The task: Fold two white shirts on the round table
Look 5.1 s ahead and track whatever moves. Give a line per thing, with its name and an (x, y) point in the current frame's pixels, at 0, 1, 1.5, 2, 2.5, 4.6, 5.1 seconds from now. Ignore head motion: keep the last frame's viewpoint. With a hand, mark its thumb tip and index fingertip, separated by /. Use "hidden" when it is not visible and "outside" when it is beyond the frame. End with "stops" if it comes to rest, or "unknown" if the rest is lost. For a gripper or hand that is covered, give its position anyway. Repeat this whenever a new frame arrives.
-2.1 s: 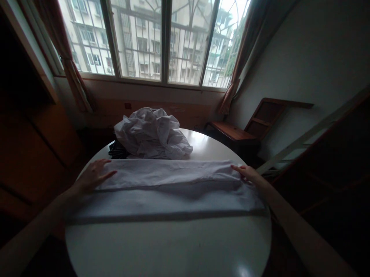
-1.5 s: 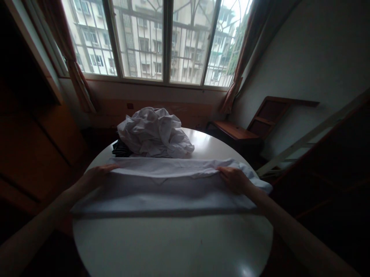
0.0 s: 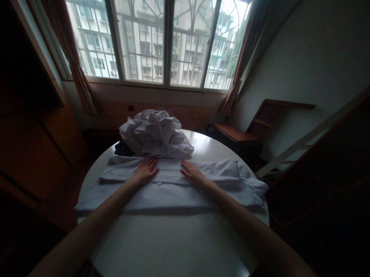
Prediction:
left hand: (158, 169)/(158, 160) (130, 165)/(118, 158) stops
right hand: (181, 171)/(181, 163) (209, 168)/(212, 163) (236, 162)/(232, 161) (232, 168)/(234, 171) (216, 160)/(216, 154) (161, 181)/(160, 171) (161, 181)/(160, 172)

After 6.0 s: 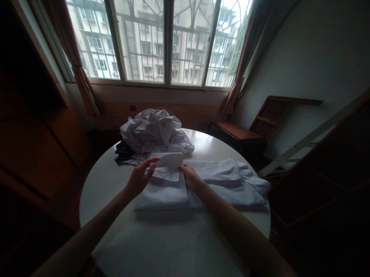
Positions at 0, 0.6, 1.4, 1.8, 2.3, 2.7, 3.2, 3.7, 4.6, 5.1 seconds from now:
left hand: (156, 167)/(159, 162) (165, 184)/(162, 169) (164, 184)/(167, 185) (155, 161)/(156, 155) (161, 159)/(156, 164) (159, 162)/(158, 162) stops
right hand: (177, 170)/(175, 165) (182, 163)/(184, 168) (181, 174)/(184, 177) (183, 181)/(186, 180) (185, 178)/(187, 178) (184, 174)/(188, 176) (179, 174)/(185, 171) (181, 178)/(182, 177) (188, 178)/(184, 173) (190, 175)/(191, 170)

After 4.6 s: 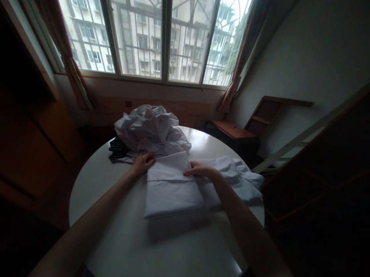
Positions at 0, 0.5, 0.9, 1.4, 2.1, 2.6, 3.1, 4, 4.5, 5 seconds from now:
left hand: (155, 160)/(154, 160) (155, 161)/(154, 161) (155, 161)/(155, 161) (164, 178)/(158, 165) (144, 207)/(154, 181) (154, 184)/(156, 181) (169, 184)/(164, 169) (167, 176)/(160, 167) (161, 166)/(157, 159) (166, 193)/(161, 176)
right hand: (185, 176)/(182, 171) (187, 173)/(188, 168) (188, 173)/(190, 169) (188, 172)/(189, 169) (187, 172)/(190, 170) (186, 174)/(189, 173) (188, 174)/(189, 172) (175, 182)/(177, 171) stops

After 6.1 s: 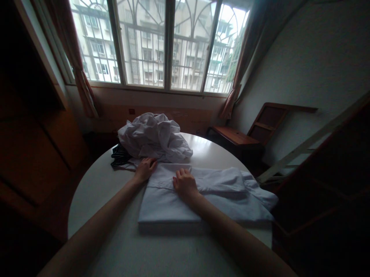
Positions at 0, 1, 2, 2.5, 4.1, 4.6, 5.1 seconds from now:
left hand: (157, 162)/(157, 162) (155, 164)/(152, 169) (169, 180)/(164, 171) (150, 225)/(151, 201) (158, 201)/(164, 200) (198, 199)/(199, 179) (193, 199)/(196, 194)
right hand: (174, 177)/(177, 177) (177, 178)/(178, 179) (176, 180)/(178, 170) (177, 179)/(179, 170) (178, 179)/(183, 168) (191, 178)/(190, 172) (230, 181)/(247, 176)

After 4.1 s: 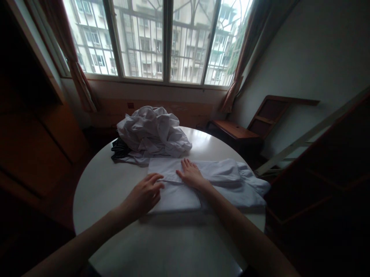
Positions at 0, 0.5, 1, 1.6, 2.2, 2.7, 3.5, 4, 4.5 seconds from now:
white button-up shirt: (197, 186) (196, 185) (197, 186) (197, 186) (183, 172) (167, 183) (180, 198) (178, 195) (176, 189)
left hand: (158, 191)/(164, 190) (196, 189)/(198, 171) (192, 190)/(195, 185) (191, 191)/(194, 188) (194, 207)/(198, 192) (171, 225)/(185, 212) (152, 177)/(153, 178) (155, 171)/(154, 171) (154, 166)/(151, 163)
right hand: (177, 171)/(182, 161) (190, 170)/(189, 165) (228, 173)/(245, 168) (240, 177)/(243, 180) (189, 141)/(190, 141) (170, 152)/(172, 146) (199, 179)/(203, 181) (192, 173)/(194, 171) (195, 164)/(199, 164)

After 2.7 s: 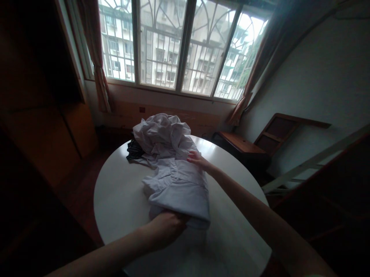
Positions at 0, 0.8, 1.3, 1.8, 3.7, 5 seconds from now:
white button-up shirt: (180, 189) (191, 205) (189, 201) (187, 195) stops
left hand: (184, 229)/(198, 219) (167, 181)/(166, 182) (169, 175)/(167, 175) (169, 171)/(165, 167) (161, 199)/(157, 205) (159, 217)/(162, 223)
right hand: (185, 159)/(186, 154) (210, 188)/(213, 191) (203, 182)/(204, 180) (206, 173)/(209, 174) unknown

